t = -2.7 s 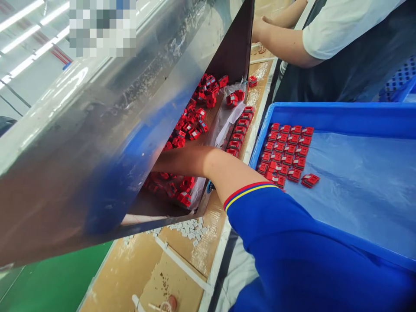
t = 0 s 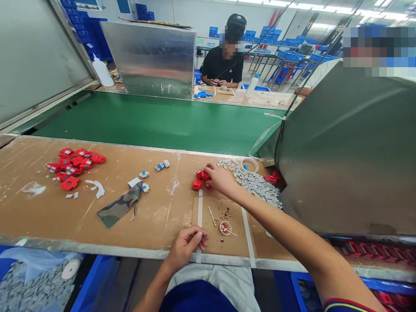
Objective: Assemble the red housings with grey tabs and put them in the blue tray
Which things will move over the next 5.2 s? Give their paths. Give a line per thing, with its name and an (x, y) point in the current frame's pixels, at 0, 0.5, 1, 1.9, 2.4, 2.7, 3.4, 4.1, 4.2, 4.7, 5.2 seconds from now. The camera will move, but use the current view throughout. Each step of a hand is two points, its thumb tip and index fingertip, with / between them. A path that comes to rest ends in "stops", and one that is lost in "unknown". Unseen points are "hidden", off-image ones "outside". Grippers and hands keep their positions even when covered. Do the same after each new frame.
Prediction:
red housing: hidden (225, 195) (219, 244) (212, 242) (215, 244) (215, 244) (215, 244) (213, 243) (213, 243) (212, 245) (212, 248)
thin glue applicator stick: (229, 231) (229, 231) (234, 230) (233, 226) (227, 238) (223, 239) (233, 235) (232, 228) stops
small grey tab: hidden hidden hidden hidden hidden hidden hidden hidden (269, 227) (264, 236) (251, 231)
left hand: (203, 232)/(208, 239) (205, 234)/(209, 224) (219, 249)/(221, 236) (216, 248)/(215, 238) (216, 247)/(217, 239) (217, 248)/(217, 239) (215, 248)/(217, 240) (214, 246)/(215, 239) (214, 246)/(214, 239) (213, 249)/(213, 233) (213, 251)/(216, 237)
right hand: (208, 181)/(202, 173) (228, 193)/(217, 196) (240, 242)/(234, 240) (240, 225)/(239, 229) (236, 239)/(237, 245) (229, 239)/(231, 246) (241, 236)/(241, 241) (271, 234)/(263, 228) (270, 234)/(262, 227) (266, 241)/(258, 237) (254, 234)/(249, 234)

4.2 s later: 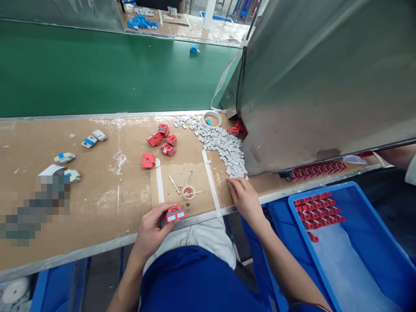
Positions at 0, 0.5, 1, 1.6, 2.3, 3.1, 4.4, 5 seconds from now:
red housing: (175, 214) (174, 217) (174, 220) (175, 224) (176, 224) (181, 234) (192, 231) (206, 238)
small grey tab: (231, 180) (227, 189) (214, 190) (179, 217) (181, 217) (185, 229) (197, 231) hidden
left hand: (177, 217)/(177, 209) (175, 221)/(175, 204) (175, 223)/(177, 208) (178, 227)/(179, 211) (178, 225)/(182, 215) (179, 231)/(189, 226) (187, 242)/(188, 230) (201, 246)/(215, 232)
right hand: (232, 186)/(225, 181) (229, 193)/(222, 192) (216, 192)/(213, 193) (180, 216)/(178, 221) (183, 219)/(183, 229) (182, 232)/(189, 236) (193, 241)/(191, 224) (210, 238)/(213, 245)

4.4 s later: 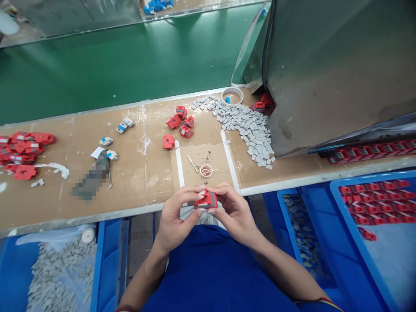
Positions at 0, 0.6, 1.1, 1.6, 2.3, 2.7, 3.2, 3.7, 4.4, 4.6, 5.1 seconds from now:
red housing: (207, 200) (220, 207) (347, 166) (349, 157) hidden hidden hidden hidden hidden hidden hidden
red housing: (168, 142) (168, 142) (168, 138) (173, 152) (182, 177) (191, 184) stops
thin glue applicator stick: (211, 171) (211, 171) (211, 171) (211, 171) (210, 170) (209, 167) (210, 176) (199, 181) (210, 173) stops
left hand: (202, 210)/(203, 199) (216, 213)/(230, 201) (176, 144)/(175, 130) unknown
right hand: (208, 208)/(206, 194) (225, 206)/(227, 214) (347, 170)/(341, 175) (346, 155)/(341, 159) (215, 170)/(207, 168) (213, 164)/(212, 169) (216, 172)/(218, 178) (201, 180)/(202, 185) (214, 172)/(214, 177) (211, 172)/(211, 176) (229, 141)/(224, 144)

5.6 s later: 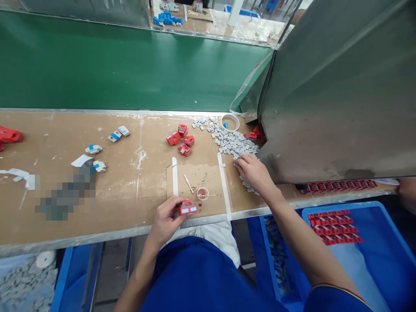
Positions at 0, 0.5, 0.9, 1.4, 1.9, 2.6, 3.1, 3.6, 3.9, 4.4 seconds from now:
red housing: (187, 207) (188, 208) (189, 214) (191, 219) (192, 221) (193, 225) (194, 241) (193, 240) (193, 245) (194, 257)
small grey tab: (235, 161) (237, 167) (229, 194) (200, 212) (195, 214) (197, 218) (199, 236) (197, 234) (199, 238) (200, 250)
left hand: (189, 210)/(190, 204) (189, 211)/(190, 203) (189, 216)/(192, 200) (192, 220)/(196, 208) (193, 222)/(197, 209) (194, 225)/(199, 216) (191, 238)/(202, 236) (191, 238)/(200, 230) (189, 240)/(199, 235) (189, 251)/(198, 248)
right hand: (238, 164)/(235, 165) (238, 169)/(239, 171) (227, 196)/(224, 194) (201, 212)/(199, 215) (196, 213)/(198, 220) (199, 220)/(198, 228) (196, 239)/(205, 243) (200, 235)/(201, 239) (201, 242)/(206, 253) (198, 253)/(206, 256)

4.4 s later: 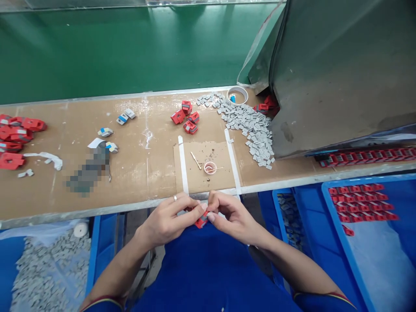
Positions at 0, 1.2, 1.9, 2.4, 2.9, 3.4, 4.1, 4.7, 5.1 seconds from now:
red housing: (202, 218) (197, 213) (200, 216) (198, 212) (200, 212) (200, 215) (202, 220) (211, 198) (212, 198)
small grey tab: (207, 213) hidden (208, 212) (205, 209) (206, 209) (205, 211) (210, 215) (216, 199) (216, 198)
left hand: (196, 213)/(205, 211) (191, 217)/(199, 214) (205, 220)/(206, 201) (203, 216)/(203, 200) (204, 218)/(204, 200) (201, 216)/(209, 205) (198, 218)/(201, 214) (202, 204)/(208, 202) (203, 202)/(208, 202)
right hand: (205, 215)/(213, 219) (199, 218)/(206, 222) (210, 212)/(207, 213) (212, 211)/(209, 217) (208, 211)/(206, 215) (207, 213)/(208, 218) (206, 227)/(200, 203) (207, 205)/(202, 191) (207, 203)/(203, 193)

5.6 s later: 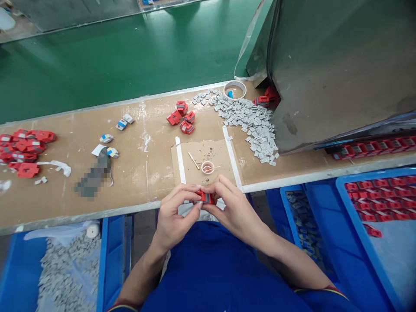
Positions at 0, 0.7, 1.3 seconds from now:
left hand: (199, 202)/(203, 202) (202, 206)/(205, 205) (200, 201)/(198, 182)
right hand: (201, 203)/(201, 197) (203, 207)/(203, 205) (206, 200)/(205, 187)

